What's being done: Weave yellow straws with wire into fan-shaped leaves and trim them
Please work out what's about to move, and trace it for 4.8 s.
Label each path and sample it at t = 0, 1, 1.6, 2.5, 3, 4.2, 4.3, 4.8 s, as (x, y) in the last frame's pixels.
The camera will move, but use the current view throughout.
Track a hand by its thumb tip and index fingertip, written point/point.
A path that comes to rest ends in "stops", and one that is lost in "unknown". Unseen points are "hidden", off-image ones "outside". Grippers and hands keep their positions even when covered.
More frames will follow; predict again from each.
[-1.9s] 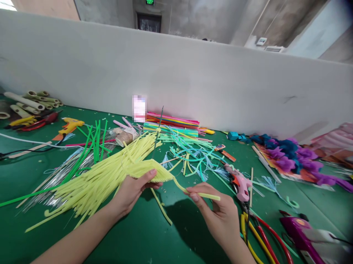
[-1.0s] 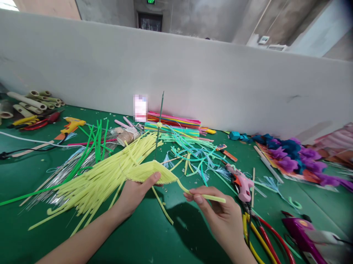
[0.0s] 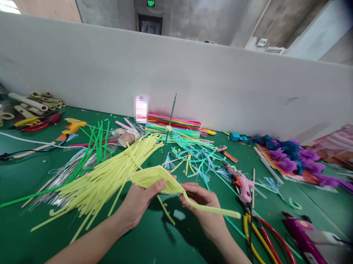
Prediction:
yellow woven leaf on green wire stem: (158, 179) (159, 182) (159, 179) (160, 182) (158, 176) (161, 203) (161, 206) (152, 210)
left hand: (166, 180)/(170, 173) (170, 185)/(173, 177) (167, 182)/(170, 173) (168, 186)/(171, 173) (166, 180)/(168, 170) (165, 195)/(167, 189) (167, 198)/(167, 193) (169, 199)/(166, 198)
right hand: (180, 199)/(179, 187) (183, 194)/(183, 193) (184, 193)/(183, 192) (186, 192)/(186, 194) (188, 189)/(188, 184) (184, 188)/(180, 186) (180, 189)/(179, 192) (172, 197)/(174, 199)

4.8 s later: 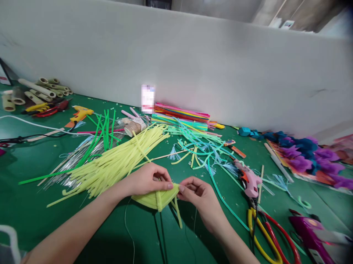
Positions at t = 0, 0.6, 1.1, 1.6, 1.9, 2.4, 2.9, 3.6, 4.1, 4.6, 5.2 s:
yellow woven leaf on green wire stem: (158, 197) (159, 200) (158, 201) (155, 206) (155, 206) (153, 205) (153, 203) (153, 202) (152, 199) (175, 177) (182, 175)
left hand: (175, 188)/(172, 187) (178, 188)/(175, 190) (177, 187)/(176, 188) (176, 191)/(177, 192) (176, 191)/(176, 192) (171, 202)/(167, 201) (167, 203)/(166, 200) (175, 184)/(168, 188) (173, 182)/(164, 188) (161, 155)/(164, 168) (168, 168)/(168, 173)
right hand: (179, 187)/(180, 188) (178, 187)/(185, 192) (178, 189)/(180, 191) (173, 191)/(179, 192) (174, 195)/(180, 193) (175, 191)/(179, 194) (175, 190)/(177, 194) (177, 187)/(178, 193) (180, 182)/(179, 190) (198, 176)/(196, 183) (191, 175)/(185, 176)

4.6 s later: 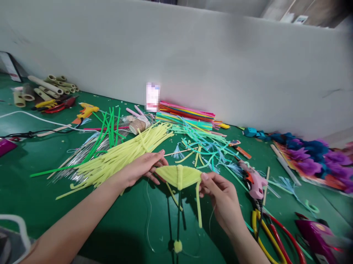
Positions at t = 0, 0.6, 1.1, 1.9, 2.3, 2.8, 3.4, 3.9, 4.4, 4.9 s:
yellow woven leaf on green wire stem: (179, 176) (186, 173) (184, 176) (181, 178) (181, 177) (186, 175) (186, 166) (296, 153) (166, 168) (158, 154)
left hand: (166, 153)/(168, 167) (173, 167)/(172, 171) (173, 164)/(175, 172) (176, 169)/(175, 169) (173, 167)/(179, 166) (175, 169)/(182, 162) (169, 157)/(169, 156) (153, 138)/(162, 143) (165, 196)/(184, 160) (161, 147)/(168, 159)
right hand: (203, 175)/(201, 182) (195, 174)/(190, 175) (193, 177)/(187, 176) (192, 178)/(195, 167) (185, 187)/(180, 183) (194, 183)/(191, 184) (200, 174)/(200, 183) (311, 190)/(287, 183) (190, 188)/(183, 169) (199, 177)/(205, 159)

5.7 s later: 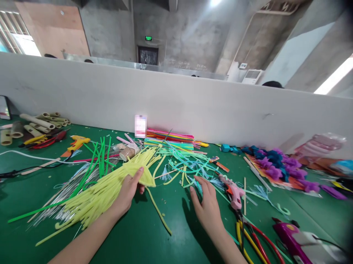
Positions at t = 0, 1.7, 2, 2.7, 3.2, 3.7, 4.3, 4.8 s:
scissors with red and yellow handles: (242, 224) (211, 205) (181, 196) (177, 200) (175, 201) (174, 203) (175, 203) (175, 208)
left hand: (143, 169)/(144, 182) (147, 171)/(146, 181) (142, 168)/(145, 182) (146, 170)/(147, 188) (146, 170)/(148, 185) (146, 169)/(150, 184) (146, 171)/(152, 183) (147, 171)/(152, 186)
right hand: (193, 188)/(194, 177) (186, 205)/(193, 181) (179, 206)/(182, 184) (177, 210)/(178, 187) (174, 212)/(176, 189) (173, 214)/(176, 193) (173, 211)/(177, 199) (172, 211)/(178, 209)

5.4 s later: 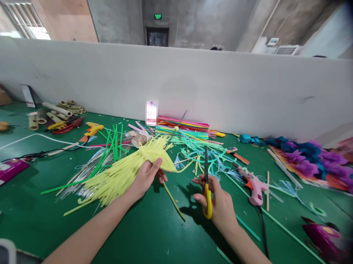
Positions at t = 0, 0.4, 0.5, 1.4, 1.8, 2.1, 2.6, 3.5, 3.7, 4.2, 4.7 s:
yellow woven leaf on green wire stem: (158, 158) (157, 159) (160, 160) (168, 169) (168, 170) (169, 172) (168, 170) (166, 169) (159, 162) stops
scissors with red and yellow handles: (207, 183) (193, 184) (186, 191) (187, 197) stops
short mint-green pipe cleaner piece: (223, 254) (223, 254) (223, 254) (223, 254) (223, 254) (223, 254) (223, 254) (223, 254) (223, 254) (211, 214) (202, 186)
left hand: (163, 159)/(168, 170) (167, 166)/(168, 176) (169, 169)/(169, 177) (177, 178)/(177, 181) (177, 179)/(176, 186) (180, 181)/(179, 187) (178, 179)/(180, 181) (176, 176)/(177, 180) (171, 169)/(173, 169) (166, 164)/(173, 162) (170, 167)/(174, 164)
right hand: (194, 192)/(201, 179) (193, 193)/(194, 184) (192, 202)/(189, 191) (191, 177)/(188, 180) (192, 177)/(191, 182) (192, 177)/(194, 183) (193, 177)/(190, 178) (195, 171)/(187, 174) (213, 222)/(210, 209) unknown

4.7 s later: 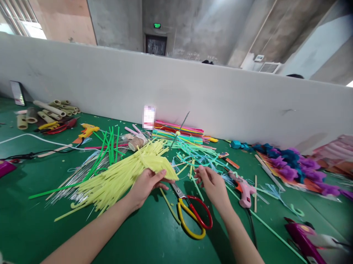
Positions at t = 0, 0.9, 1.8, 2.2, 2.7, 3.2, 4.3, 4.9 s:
yellow woven leaf on green wire stem: (159, 166) (167, 168) (146, 171) (149, 186) (149, 188) (150, 189) (149, 188) (147, 189)
scissors with red and yellow handles: (183, 197) (183, 197) (182, 195) (199, 177) (191, 190) stops
short mint-green pipe cleaner piece: (197, 188) hidden hidden hidden (189, 202) stops
left hand: (167, 170)/(171, 167) (162, 165)/(166, 167) (153, 159)/(157, 152) (160, 176)/(166, 173) (160, 180)/(167, 176) stops
right hand: (199, 167)/(194, 172) (178, 181)/(174, 186) (194, 208)/(183, 183) (196, 191)/(198, 175) (198, 199)/(192, 186) (198, 199)/(193, 186) (197, 196)/(191, 183) (194, 190)/(192, 185)

